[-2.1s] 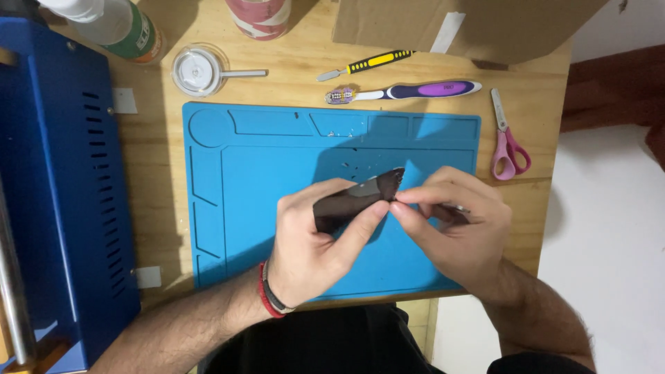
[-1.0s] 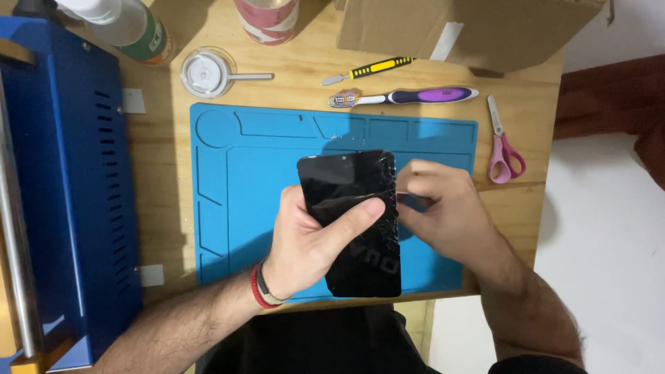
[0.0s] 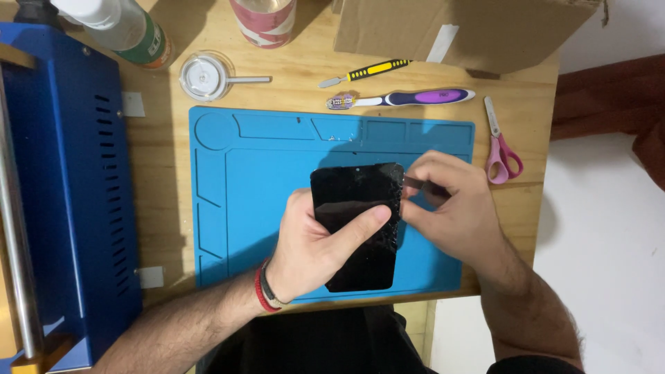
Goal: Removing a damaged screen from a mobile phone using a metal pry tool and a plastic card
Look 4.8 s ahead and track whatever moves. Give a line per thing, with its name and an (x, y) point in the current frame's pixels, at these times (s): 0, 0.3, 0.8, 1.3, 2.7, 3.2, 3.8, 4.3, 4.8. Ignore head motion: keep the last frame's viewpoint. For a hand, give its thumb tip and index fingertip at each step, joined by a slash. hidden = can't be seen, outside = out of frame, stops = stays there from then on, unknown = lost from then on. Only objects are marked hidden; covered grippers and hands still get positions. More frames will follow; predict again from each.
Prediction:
cracked black phone screen: (359, 224) (356, 227) (354, 230) (344, 224) (337, 226) (344, 234) (346, 230) (348, 224) (353, 241)
metal scalpel-style pry tool: (429, 189) (485, 156) (478, 214) (426, 236) (435, 220) (496, 177) (469, 242) (473, 170) (478, 177)
left hand: (384, 210)/(370, 227) (381, 206)/(357, 225) (380, 200)/(369, 214) (370, 192)/(377, 179) (353, 184)/(377, 159) (365, 199)/(387, 167) (373, 194)/(386, 182) (370, 185)/(379, 178) (381, 211)/(396, 193)
right hand: (397, 194)/(409, 200) (465, 156)/(436, 164) (450, 208)/(452, 200) (406, 234)/(399, 218) (416, 219)/(407, 205) (467, 179)/(456, 170) (428, 215)/(432, 210) (459, 165)/(424, 169) (436, 179)/(422, 168)

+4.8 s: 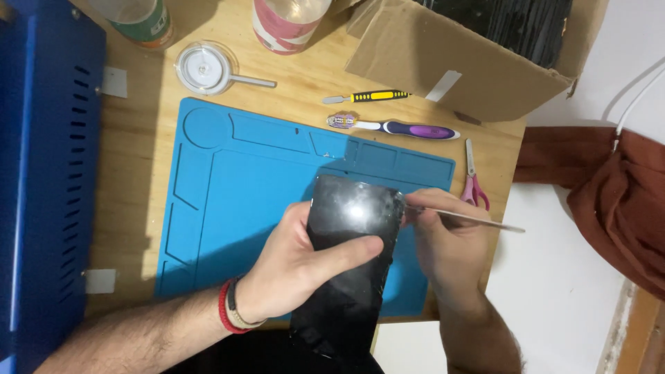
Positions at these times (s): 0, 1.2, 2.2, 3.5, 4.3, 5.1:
cracked black phone screen: (347, 268) (337, 240) (337, 249) (331, 246) (330, 246) (331, 261)
metal scalpel-style pry tool: (462, 217) (476, 228) (412, 287) (389, 273) (387, 271) (419, 256)
left hand: (380, 242)/(393, 225) (362, 214)/(364, 208) (368, 223)/(360, 227) (350, 208)/(353, 199) (349, 206)/(346, 206) (359, 224)/(350, 233)
right hand: (425, 214)/(410, 200) (446, 212)/(446, 202) (397, 265)/(395, 256) (377, 232)/(373, 226) (375, 224)/(370, 219) (420, 207)/(396, 188)

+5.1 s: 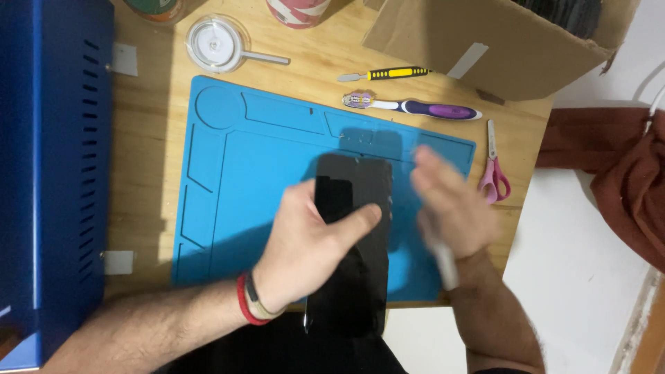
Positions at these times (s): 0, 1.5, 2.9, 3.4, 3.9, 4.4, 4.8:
cracked black phone screen: (349, 245) (407, 267) (356, 240) (355, 231) (352, 226) (349, 225) (348, 222)
metal scalpel-style pry tool: (439, 241) (484, 256) (416, 213) (419, 220) (488, 210) (478, 197) (463, 203)
left hand: (377, 208)/(368, 217) (417, 248)/(411, 238) (387, 215)/(383, 210) (384, 208)/(370, 218) (384, 206)/(381, 204) (379, 202)/(370, 207) (375, 199)/(366, 203)
right hand: (439, 191)/(415, 170) (410, 237)/(420, 237) (398, 210)/(396, 216) (387, 204)/(427, 228) (510, 186)/(442, 201) (468, 200)/(455, 200) (443, 209)/(432, 207)

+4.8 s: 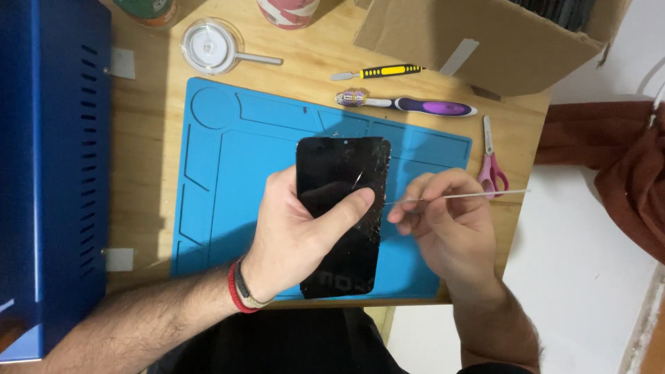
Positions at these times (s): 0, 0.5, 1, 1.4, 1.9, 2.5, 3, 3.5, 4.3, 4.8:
left hand: (368, 192)/(359, 197) (366, 190)/(356, 199) (366, 191)/(354, 201) (367, 192)/(354, 200) (366, 192)/(358, 199) (366, 192)/(357, 201) (367, 194)/(359, 200) (366, 190)/(352, 200) (365, 191)/(345, 205) (372, 204)/(355, 215)
right hand: (437, 202)/(427, 201) (415, 207)/(423, 198) (407, 215)/(422, 205) (404, 216)/(421, 207) (395, 220)/(414, 213) (398, 219)/(416, 212) (397, 221)/(416, 215) (394, 220)/(411, 217) (394, 222)/(410, 218) (391, 233)/(405, 224)

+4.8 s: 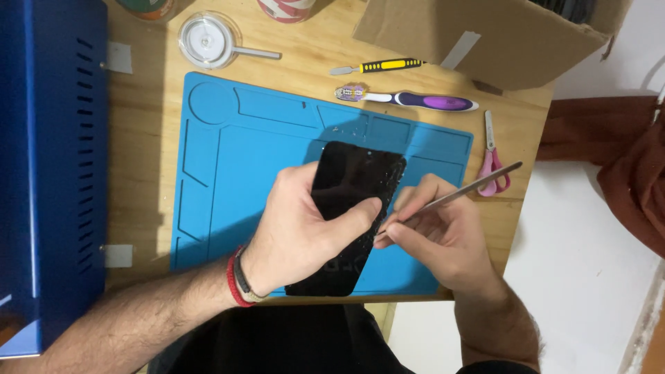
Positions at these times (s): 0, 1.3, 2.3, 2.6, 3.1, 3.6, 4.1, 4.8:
cracked black phone screen: (343, 220) (343, 212) (396, 275) (391, 258) (337, 207) (337, 201) (356, 189) (363, 193)
metal scalpel-style pry tool: (447, 199) (469, 192) (406, 194) (453, 189) (461, 188) (450, 234) (481, 239) (475, 233)
left hand: (372, 200)/(353, 211) (372, 188)/(382, 168) (388, 291)/(366, 290) (400, 272)/(374, 271) (359, 171)/(354, 166) (362, 184)/(356, 199) (401, 209)/(394, 220) (394, 213)/(398, 208)
right hand: (391, 229)/(405, 220) (402, 187)/(412, 184) (384, 170)/(383, 163) (415, 166)/(410, 167) (447, 172)/(399, 161) (374, 224)/(383, 221) (405, 203)/(413, 198) (403, 201)/(414, 199)

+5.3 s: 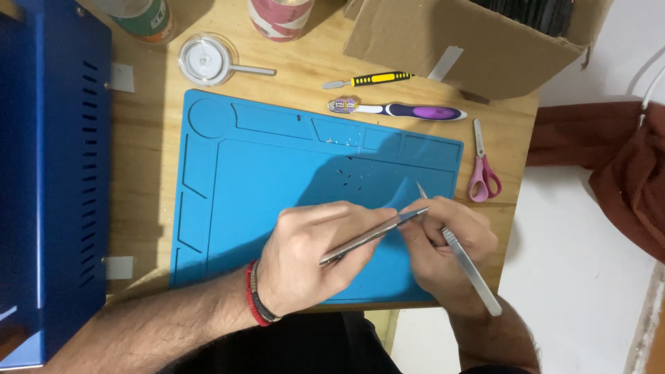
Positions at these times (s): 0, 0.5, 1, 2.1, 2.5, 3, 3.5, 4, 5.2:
cracked black phone screen: (372, 235) (345, 201) (352, 201) (367, 219) (354, 235) (368, 220) (372, 225) (370, 228) (358, 245)
metal scalpel-style pry tool: (458, 250) (463, 247) (466, 248) (463, 245) (466, 241) (470, 240) (467, 237) (462, 230) (471, 221)
left hand: (375, 234)/(394, 216) (383, 218)/(386, 215) (386, 223)/(371, 241) (385, 234)/(391, 209) (376, 215)/(376, 183) (384, 230)/(394, 202) (381, 234)/(393, 207) (385, 236)/(396, 208) (387, 227)/(393, 205)
right hand: (398, 211)/(402, 213) (395, 212)/(403, 209) (396, 215)/(405, 216) (394, 220)/(405, 219) (410, 212)/(410, 202) (408, 208)/(413, 208) (410, 210)/(417, 210) (420, 211)/(421, 211) (420, 196)/(417, 200)

